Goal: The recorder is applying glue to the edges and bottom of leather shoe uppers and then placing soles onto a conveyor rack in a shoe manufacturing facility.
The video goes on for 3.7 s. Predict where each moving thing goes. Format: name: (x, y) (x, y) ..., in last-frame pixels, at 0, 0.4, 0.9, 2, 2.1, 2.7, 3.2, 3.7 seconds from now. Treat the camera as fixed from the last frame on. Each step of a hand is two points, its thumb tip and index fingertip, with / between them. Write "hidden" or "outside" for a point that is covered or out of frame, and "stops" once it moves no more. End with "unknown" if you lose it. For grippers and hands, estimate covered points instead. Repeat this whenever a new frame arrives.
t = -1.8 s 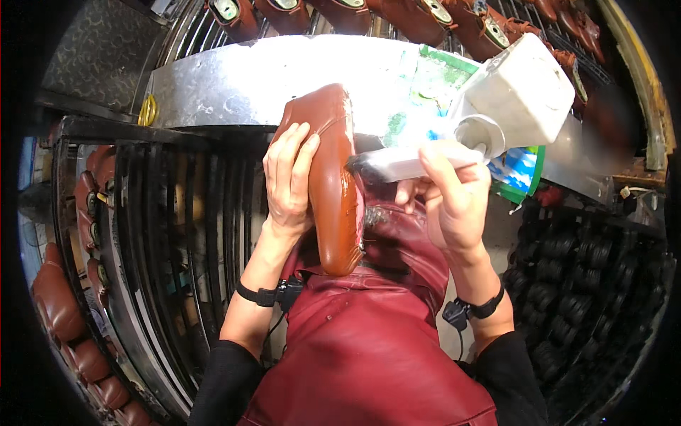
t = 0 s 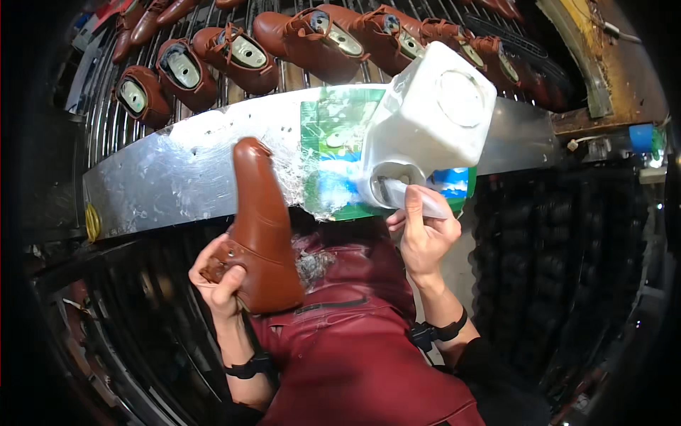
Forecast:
brown leather shoe upper on a last: (261, 234) (297, 267) (279, 259) (264, 233) (266, 235) (156, 214) (117, 126) hidden
white glue brush with black bristles: (413, 198) (384, 194) (355, 327) (339, 154) (339, 211) (414, 204) hidden hidden
left hand: (233, 268)/(220, 233) (261, 300)/(257, 261) (236, 264)/(248, 235) (257, 239)/(244, 203) (261, 255)/(240, 210) (117, 255)/(118, 220) (118, 110)/(108, 116) (505, 142)/(505, 124)
right hand: (417, 193)/(413, 190) (419, 176)/(398, 185) (358, 327)/(354, 322) (349, 171)/(336, 158) (358, 197)/(346, 188) (420, 217)/(424, 192) (478, 297)/(485, 297) (404, 350)/(399, 349)

